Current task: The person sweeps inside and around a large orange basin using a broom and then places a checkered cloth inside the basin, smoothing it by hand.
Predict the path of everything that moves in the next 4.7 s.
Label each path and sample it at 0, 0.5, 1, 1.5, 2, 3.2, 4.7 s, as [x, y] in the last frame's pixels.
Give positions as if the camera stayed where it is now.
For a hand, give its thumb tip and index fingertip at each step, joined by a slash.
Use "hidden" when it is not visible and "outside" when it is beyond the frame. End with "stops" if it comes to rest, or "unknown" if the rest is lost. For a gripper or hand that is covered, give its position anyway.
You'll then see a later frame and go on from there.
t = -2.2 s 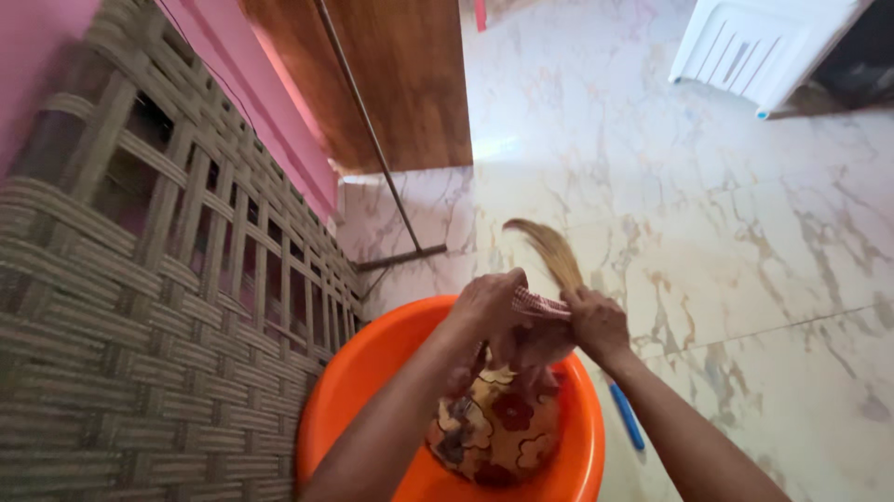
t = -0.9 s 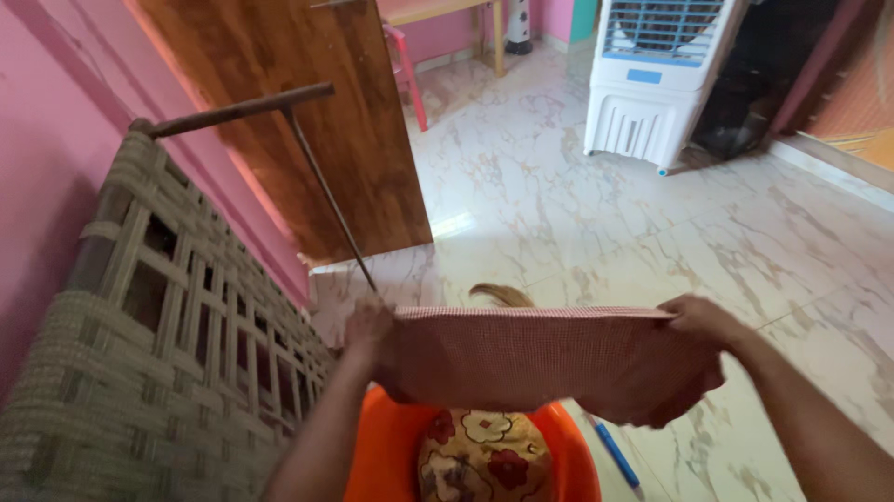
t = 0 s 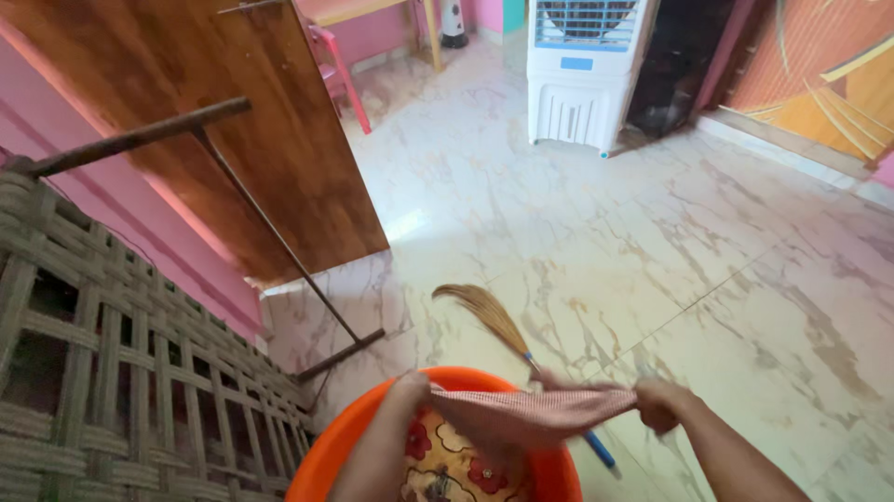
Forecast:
red and white checkered cloth: [524, 416] [530, 277] [522, 417] [510, 300] [501, 402] [393, 300] [473, 436]
left hand: [420, 356]/[419, 349] [406, 230]/[406, 229] [427, 364]/[428, 365] [397, 272]/[399, 273] [402, 364]/[405, 368] [233, 300]/[244, 288] outside
right hand: [638, 372]/[633, 370] [625, 348]/[620, 345] [627, 370]/[618, 366] [605, 354]/[594, 350] [598, 357]/[582, 351] [529, 271]/[511, 254] outside

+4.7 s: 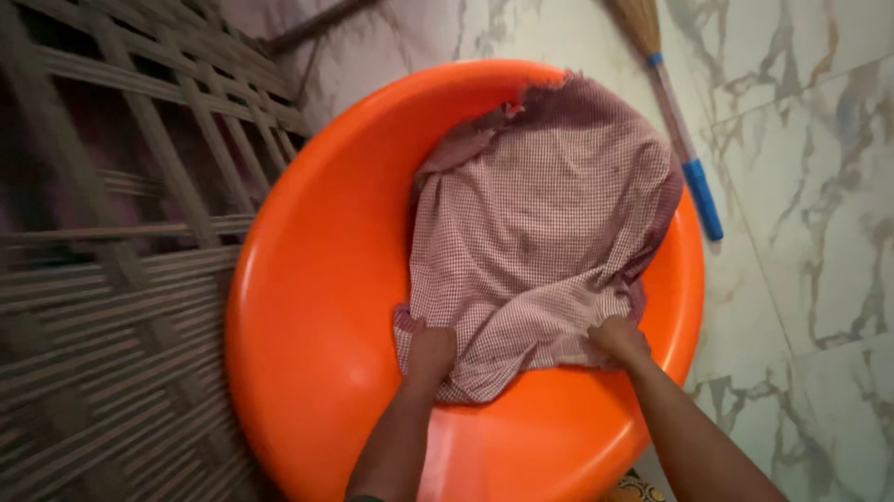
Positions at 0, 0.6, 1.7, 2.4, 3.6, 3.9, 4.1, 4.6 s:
red and white checkered cloth: [538, 237] [505, 164] [495, 177] [479, 163] [468, 152] [447, 158] [455, 165] [461, 170]
left hand: [450, 346]/[446, 351] [460, 282]/[456, 274] [444, 251]/[427, 266] [415, 251]/[417, 259] [382, 133]/[353, 127] [388, 140]/[349, 131] [391, 141]/[348, 130] [392, 142]/[355, 120]
right hand: [590, 334]/[605, 341] [572, 203]/[560, 217] [553, 216]/[572, 218] [547, 173]/[550, 175] [524, 79]/[528, 82] [477, 116]/[478, 95] [394, 139]/[384, 118] [358, 104]/[373, 73]

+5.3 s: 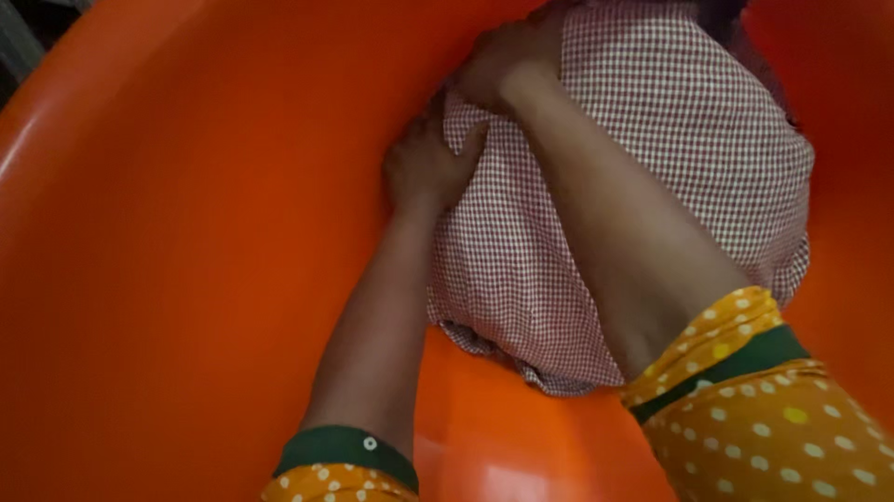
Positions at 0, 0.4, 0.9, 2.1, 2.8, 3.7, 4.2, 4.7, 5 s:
red and white checkered cloth: [622, 195] [588, 204] [577, 212] [531, 226] [514, 227] [579, 194] [576, 193] [567, 175] [580, 182]
left hand: [485, 125]/[433, 86] [478, 131]/[428, 97] [466, 140]/[417, 111] [421, 245]/[384, 276] [423, 280]/[400, 318] [465, 297]/[439, 284] [448, 278]/[445, 294] [402, 240]/[422, 247] [418, 230]/[437, 240]
right hand: [454, 61]/[477, 38] [617, 31]/[637, 32] [744, 117]/[705, 143] [692, 221]/[657, 236] [483, 404]/[485, 376] [511, 335]/[517, 323] [635, 302]/[644, 316] [749, 186]/[701, 192] [744, 194]/[704, 201]

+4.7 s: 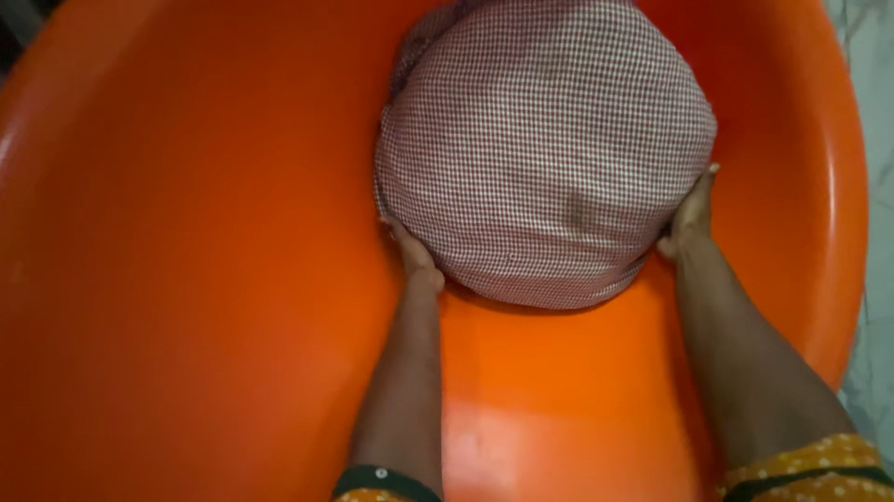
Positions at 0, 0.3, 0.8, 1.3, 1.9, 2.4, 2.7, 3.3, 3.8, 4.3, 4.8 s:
red and white checkered cloth: [545, 151] [558, 158] [517, 168] [475, 181] [474, 186] [508, 177] [504, 191] [520, 188] [500, 193] [516, 206] [547, 197]
left hand: [377, 218]/[398, 225] [394, 207]/[414, 219] [388, 191]/[369, 223] [366, 190]/[354, 230] [452, 210]/[370, 170] [470, 226]/[400, 171] [469, 220]/[399, 170] [485, 207]/[405, 160] [480, 211]/[402, 168] [485, 217]/[406, 178] [402, 199]/[372, 197]
right hand: [721, 162]/[675, 169] [716, 171]/[678, 177] [658, 159]/[687, 141] [581, 124]/[621, 96] [342, 164]/[324, 124] [317, 92]/[325, 54] [325, 106]/[333, 72] [406, 21]/[439, 8] outside/[552, 14] [694, 146]/[660, 163] [671, 209]/[708, 198]

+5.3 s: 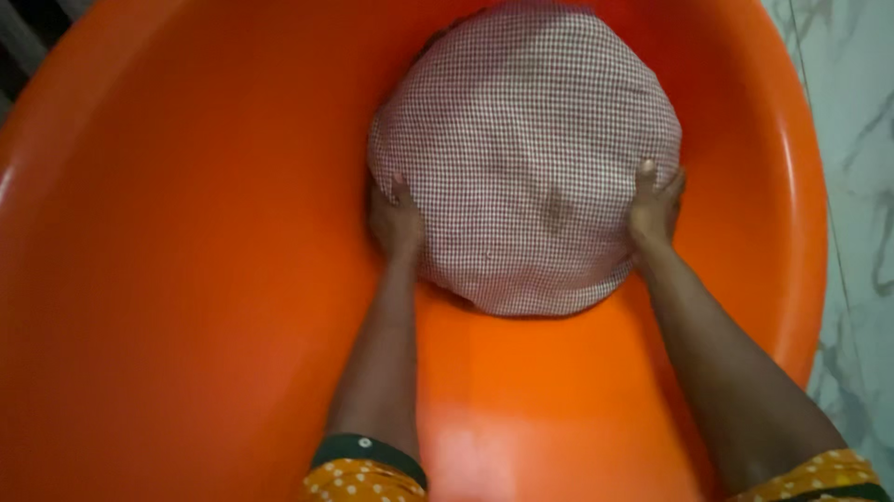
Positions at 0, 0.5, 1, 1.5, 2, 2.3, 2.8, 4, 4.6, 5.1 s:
red and white checkered cloth: [525, 162] [503, 181] [505, 180] [508, 183] [516, 188] [521, 196] [519, 248] [440, 189] stops
large orange plastic basin-shaped chair: [412, 251] [412, 251] [412, 251] [412, 251] [412, 251] [412, 251] [412, 251] [326, 439] [298, 271] [242, 293]
left hand: [395, 175]/[380, 175] [383, 242]/[385, 264] [390, 239]/[389, 264] [345, 188]/[366, 200] [396, 171]/[370, 160] [394, 161]/[373, 158] [417, 247]/[364, 208] [224, 333]/[220, 245] [205, 244]/[182, 180] [269, 295]/[257, 242]
right hand: [652, 165]/[690, 173] [613, 256]/[588, 264] [611, 245]/[610, 261] [649, 191]/[650, 189] [642, 145]/[656, 122] [642, 129]/[647, 138] [663, 252]/[688, 255] [644, 448]/[677, 414] [595, 276]/[612, 246] [576, 316]/[578, 292]

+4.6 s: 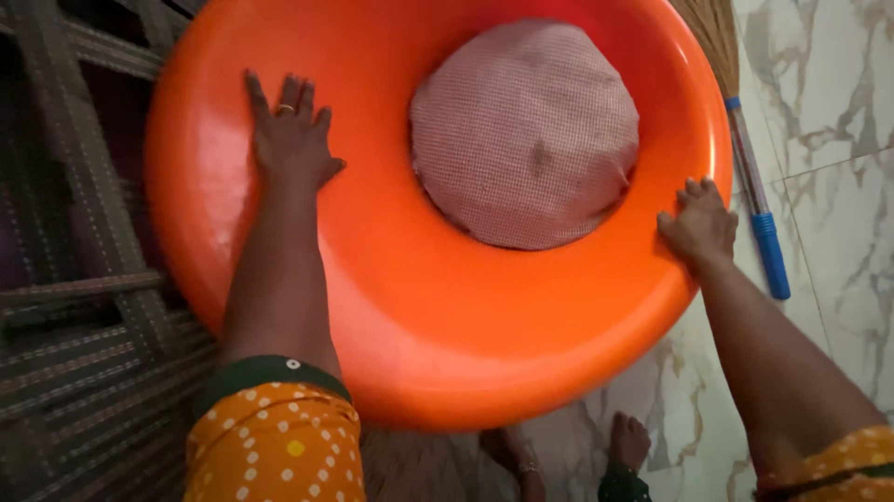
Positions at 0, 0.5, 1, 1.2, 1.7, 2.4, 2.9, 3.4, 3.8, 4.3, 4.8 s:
large orange plastic basin-shaped chair: [440, 181] [415, 182] [419, 179] [411, 160] [407, 166] [347, 64] stops
grass broom with blue handle: [733, 107] [733, 107] [733, 107] [733, 107] [733, 107] [733, 107] [733, 107] [733, 107] [801, 219] [868, 179] outside
left hand: [339, 161]/[323, 104] [388, 208]/[376, 164] [382, 215]/[371, 176] [359, 211]/[347, 174] [408, 269]/[397, 235] [700, 337]/[716, 290] [754, 350]/[779, 319] [717, 353]/[735, 331] [722, 359]/[739, 335] [759, 352]/[777, 318] outside
right hand: [662, 217]/[681, 191] [649, 244]/[651, 225] [541, 317]/[550, 297] [522, 295]/[532, 279] [503, 323]/[521, 276] [836, 433]/[832, 420] [788, 425]/[806, 411] [785, 396]/[827, 375] [766, 382]/[783, 378] [790, 375]/[810, 368] outside

